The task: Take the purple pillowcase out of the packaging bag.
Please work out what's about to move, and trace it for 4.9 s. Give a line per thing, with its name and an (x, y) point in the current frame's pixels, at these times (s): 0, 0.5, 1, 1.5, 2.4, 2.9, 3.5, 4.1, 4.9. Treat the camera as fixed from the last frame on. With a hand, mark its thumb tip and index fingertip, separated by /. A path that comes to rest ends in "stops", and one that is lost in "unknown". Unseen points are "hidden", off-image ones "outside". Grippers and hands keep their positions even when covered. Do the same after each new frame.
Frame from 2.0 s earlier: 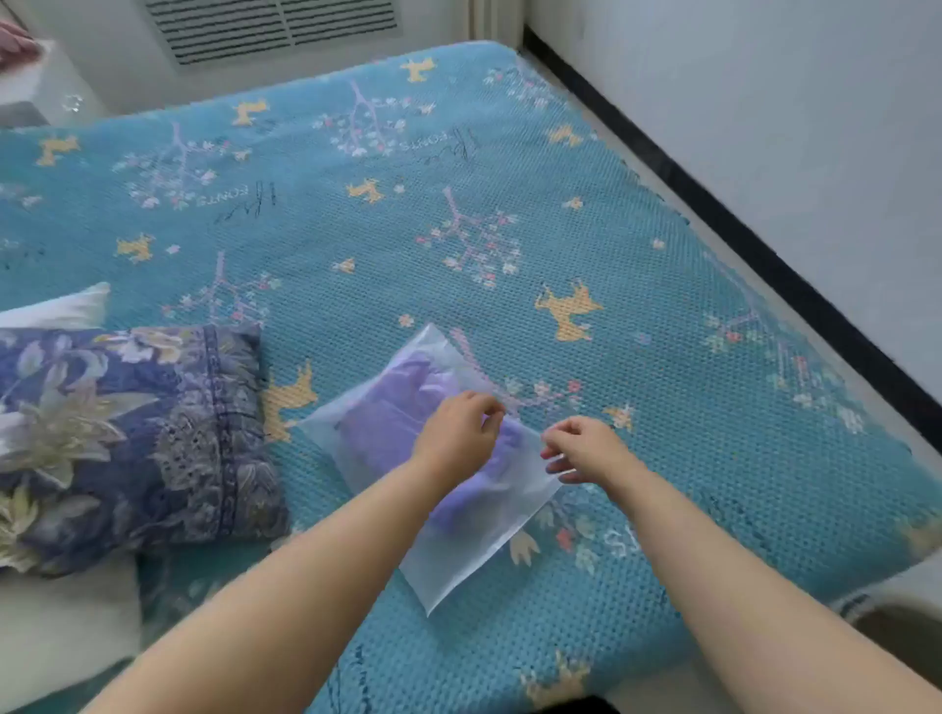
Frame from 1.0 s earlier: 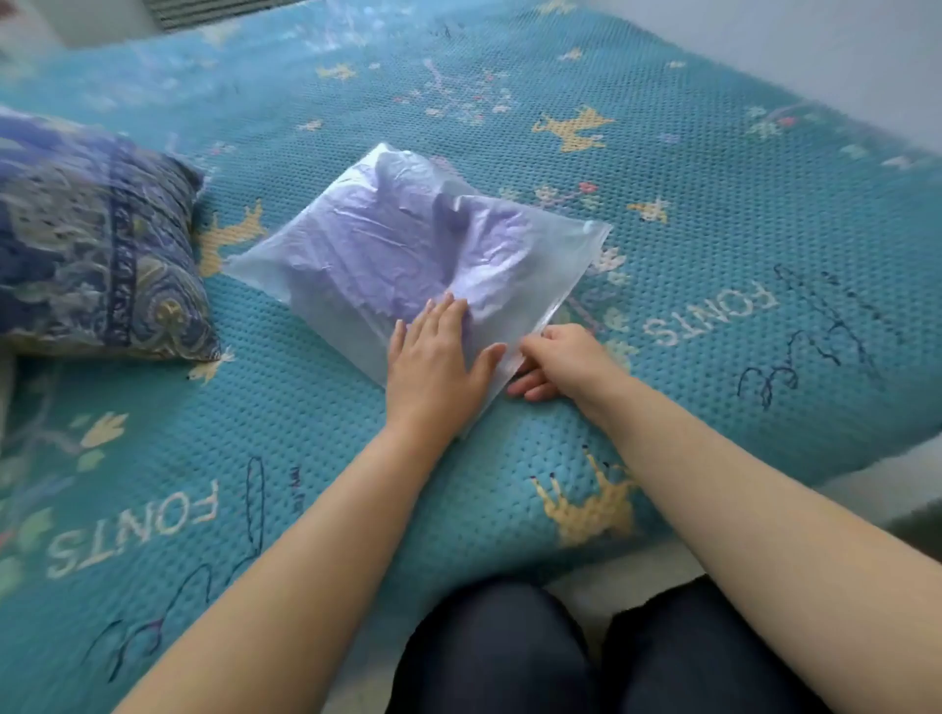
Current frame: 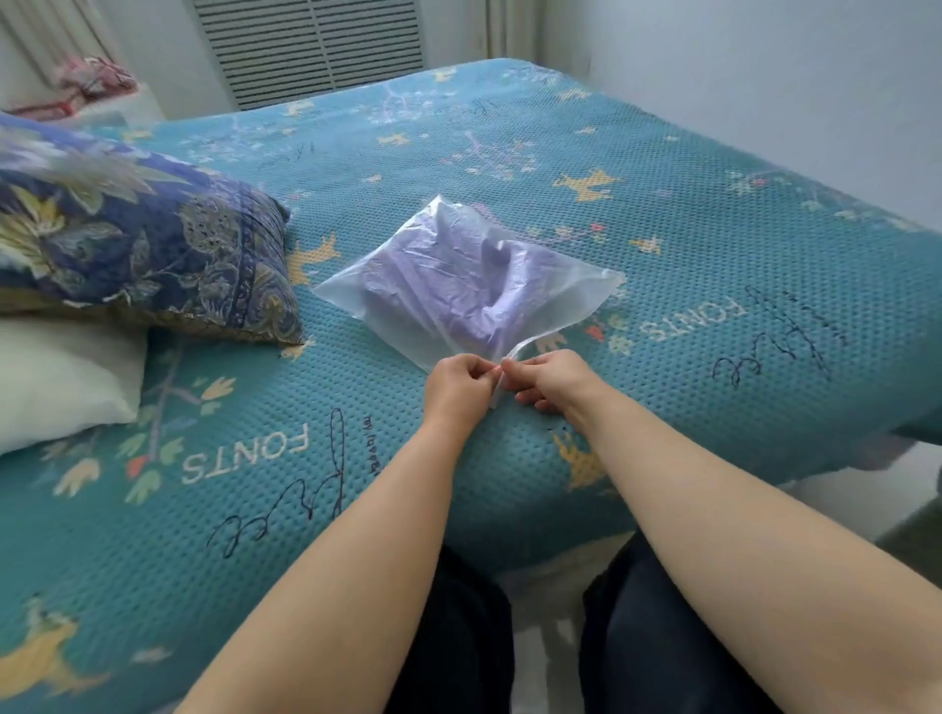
translucent plastic packaging bag: (468, 287) (466, 294) (454, 298) (451, 295) (445, 290) (453, 292) (459, 289) (455, 279) (534, 347)
purple floral pillowcase: (456, 277) (456, 277) (456, 277) (456, 277) (456, 277) (456, 277) (456, 277) (526, 303) (671, 351)
left hand: (499, 366)/(501, 374) (486, 367)/(483, 372) (488, 382)/(485, 390) (491, 362)/(485, 371) (432, 294)/(437, 295) (466, 346)/(493, 298) (469, 334)/(466, 253) (507, 359)/(508, 269) (572, 341)/(539, 320)
right hand: (499, 360)/(501, 377) (495, 378)/(497, 387) (487, 380)/(494, 395) (501, 371)/(497, 377) (551, 360)/(566, 351) (549, 331)/(561, 338) (615, 318)/(634, 338) (503, 331)/(512, 338) (771, 319)/(771, 322)

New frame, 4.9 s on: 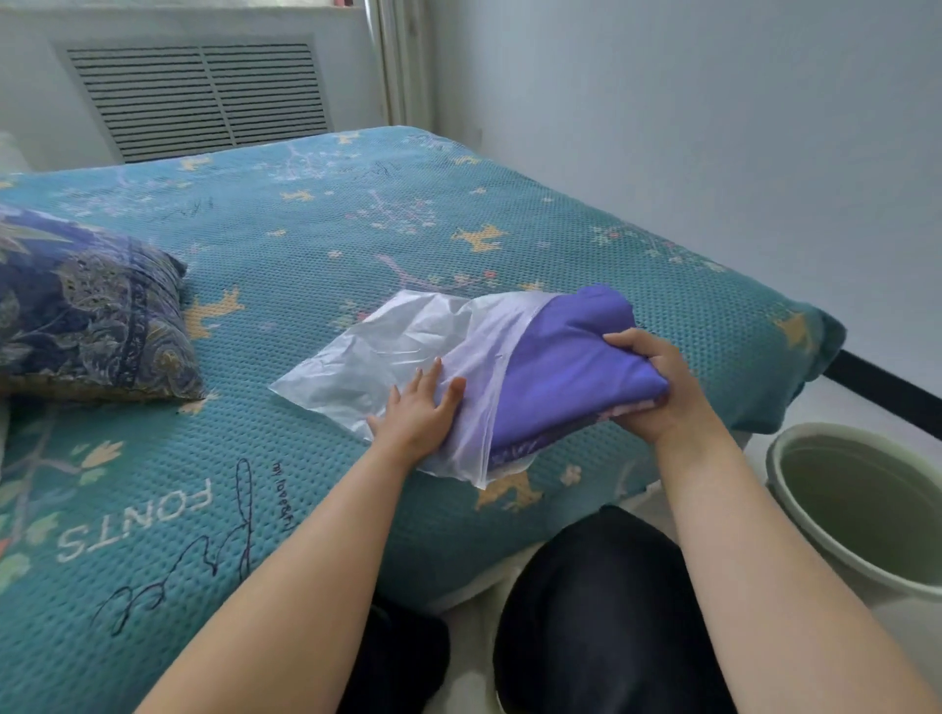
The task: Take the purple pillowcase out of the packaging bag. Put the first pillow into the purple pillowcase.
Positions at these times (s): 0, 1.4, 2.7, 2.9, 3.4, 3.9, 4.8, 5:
purple floral pillowcase: (552, 375) (389, 346) (323, 212) (172, 342) outside outside outside hidden
folded purple pillowcase: (567, 412) (452, 427) (554, 294) stops
left hand: (465, 372)/(439, 357) (363, 391)/(314, 372) (379, 252)/(367, 284) (249, 238)/(253, 282) (96, 311)/(123, 304) outside outside outside
right hand: (605, 342)/(602, 343) (453, 347)/(484, 343) (345, 31)/outside (302, 13)/outside (154, 269)/(132, 264) (242, 229)/(185, 224) (445, 52)/(420, 67) outside

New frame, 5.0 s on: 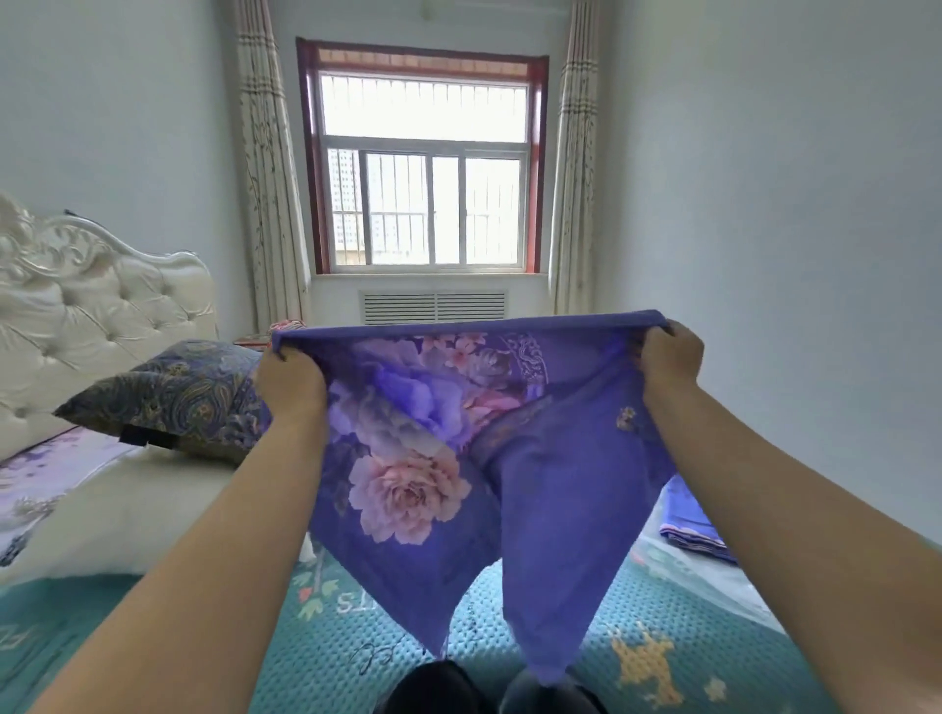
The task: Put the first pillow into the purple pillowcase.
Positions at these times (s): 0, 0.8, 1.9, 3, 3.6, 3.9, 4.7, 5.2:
purple floral pillowcase: (478, 456) (450, 522) (458, 638) (453, 621) (469, 620) (458, 642) stops
dark blue floral pillow: (184, 397) (184, 397) (184, 397) (184, 397) (184, 397) (299, 402) (285, 449) (303, 432)
left hand: (282, 347)/(286, 339) (279, 360)/(260, 371) (399, 556)/(397, 534) (406, 546)/(392, 560) (365, 491)/(332, 489) (342, 442)/(334, 468) (223, 521)/(221, 535) (311, 513)/(250, 535)
right hand: (652, 335)/(634, 322) (620, 331)/(614, 336) (525, 543)/(561, 540) (459, 556)/(474, 516) (421, 521)/(422, 505) (404, 524)/(391, 500) (404, 418)/(425, 408) (379, 464)/(409, 462)

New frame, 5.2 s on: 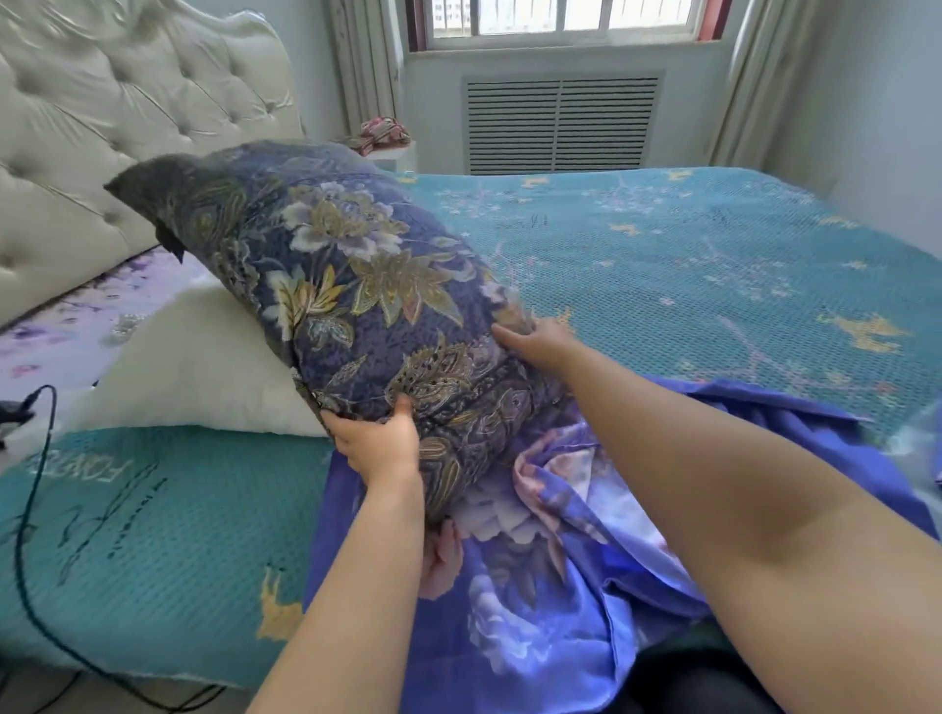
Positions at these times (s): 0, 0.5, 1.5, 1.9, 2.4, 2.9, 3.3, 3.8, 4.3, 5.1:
purple floral pillowcase: (567, 545) (567, 545) (567, 545) (567, 545) (567, 545) (567, 545) (498, 541) (489, 540) (491, 537) (466, 519)
dark blue floral pillow: (361, 302) (664, 304) outside outside outside outside outside outside outside outside
left hand: (400, 392)/(327, 408) (460, 311)/(465, 300) (707, 475)/(708, 444) (824, 661)/(704, 490) (713, 543)/(682, 429) (716, 538)/(666, 505) (573, 437)/(563, 449) (560, 494)/(522, 467) (575, 423)/(587, 436) (486, 357)/(476, 356)
right hand: (494, 328)/(533, 326) (647, 318)/(643, 316) outside/(717, 546) (768, 525)/(749, 444) (737, 563)/(759, 521) (702, 552)/(663, 399) (748, 448)/(719, 382) (712, 419)/(704, 374) (751, 418)/(737, 372) (734, 517)/(683, 478)

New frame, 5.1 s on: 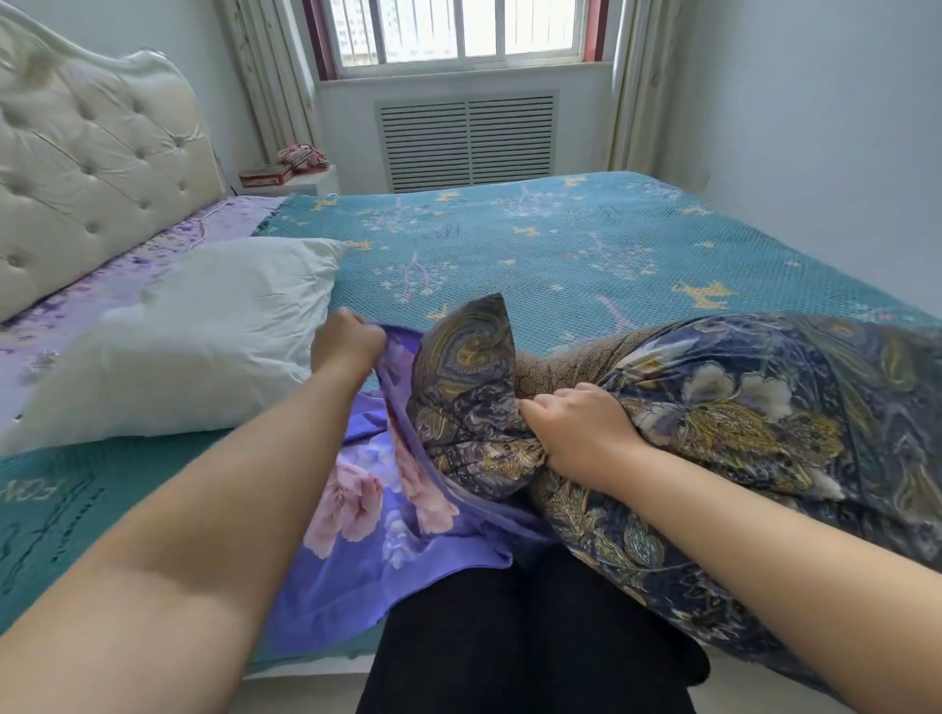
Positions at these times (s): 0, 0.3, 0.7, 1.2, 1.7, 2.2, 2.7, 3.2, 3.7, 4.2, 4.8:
purple floral pillowcase: (397, 493) (437, 483) (460, 441) (444, 447) (440, 437) (459, 449) (551, 389) (555, 396) (522, 441) (524, 475) (520, 471)
dark blue floral pillow: (721, 449) (728, 417) (717, 412) (737, 437) (737, 437) (737, 437) (825, 343) (636, 289) (502, 250) (499, 273) (500, 251)
left hand: (375, 336)/(370, 338) (544, 261)/(536, 276) (520, 318)/(528, 305) (472, 382)/(471, 359) (452, 439)/(428, 397) (540, 545)/(536, 434) (477, 355)/(493, 329) (440, 364)/(439, 382) (410, 387)/(447, 422) (410, 456)/(415, 465) (428, 348)/(413, 344)
right hand: (555, 423)/(523, 403) (503, 412)/(495, 398) (510, 438)/(500, 348) (523, 344)/(524, 361) (501, 405)/(524, 399) (615, 442)/(618, 505) (668, 326)/(712, 322) (583, 299)/(653, 253) (620, 350)/(629, 416) (656, 469)/(624, 464) (622, 348)/(620, 357)

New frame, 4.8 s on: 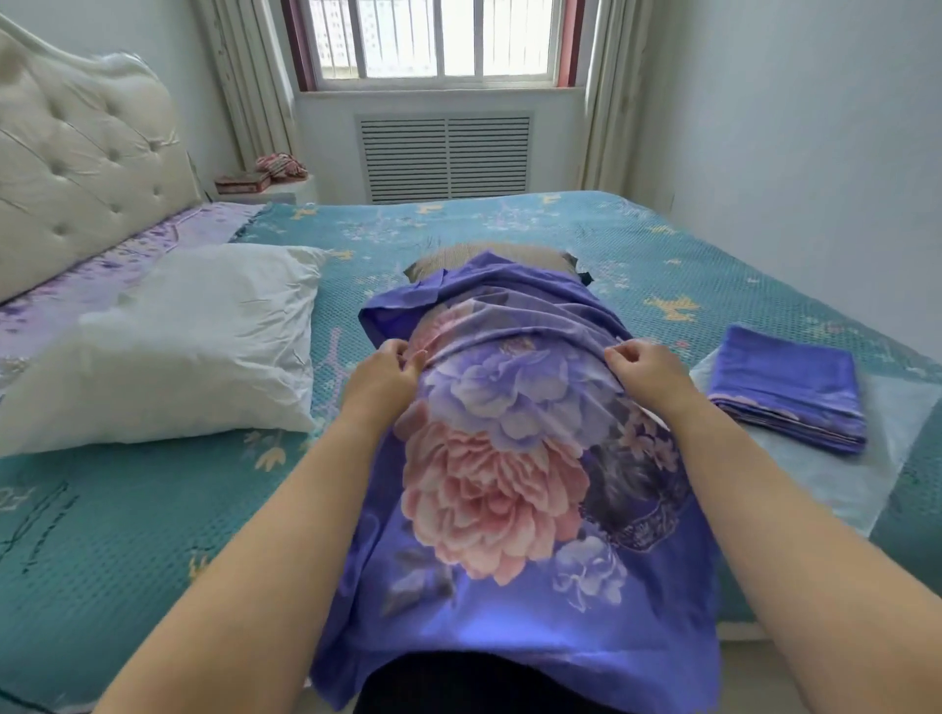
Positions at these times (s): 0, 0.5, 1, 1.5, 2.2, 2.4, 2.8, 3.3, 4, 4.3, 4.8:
purple floral pillowcase: (515, 464) (507, 429) (503, 436) (500, 446) (502, 440) (498, 439) (504, 438) (510, 392) (511, 371) (515, 389) (509, 383)
dark blue floral pillow: (493, 261) (519, 251) (526, 255) (526, 255) (526, 255) (526, 255) (516, 257) (511, 257) (504, 259) stops
left hand: (421, 352)/(405, 348) (421, 295)/(421, 294) (440, 343)/(436, 336) (406, 455)/(393, 442) (390, 421)/(375, 427) (389, 394)/(385, 403) (433, 433)/(412, 431) (420, 376)/(433, 381) (435, 337)/(439, 373) (451, 388)/(442, 423) (431, 389)/(431, 402)
right hand: (604, 353)/(602, 362) (576, 292)/(574, 293) (550, 338)/(557, 325) (600, 447)/(614, 437) (608, 407)/(629, 409) (616, 368)/(619, 386) (616, 434)/(623, 429) (607, 355)/(600, 374) (584, 334)/(586, 373) (598, 383)/(615, 424) (627, 357)/(646, 393)

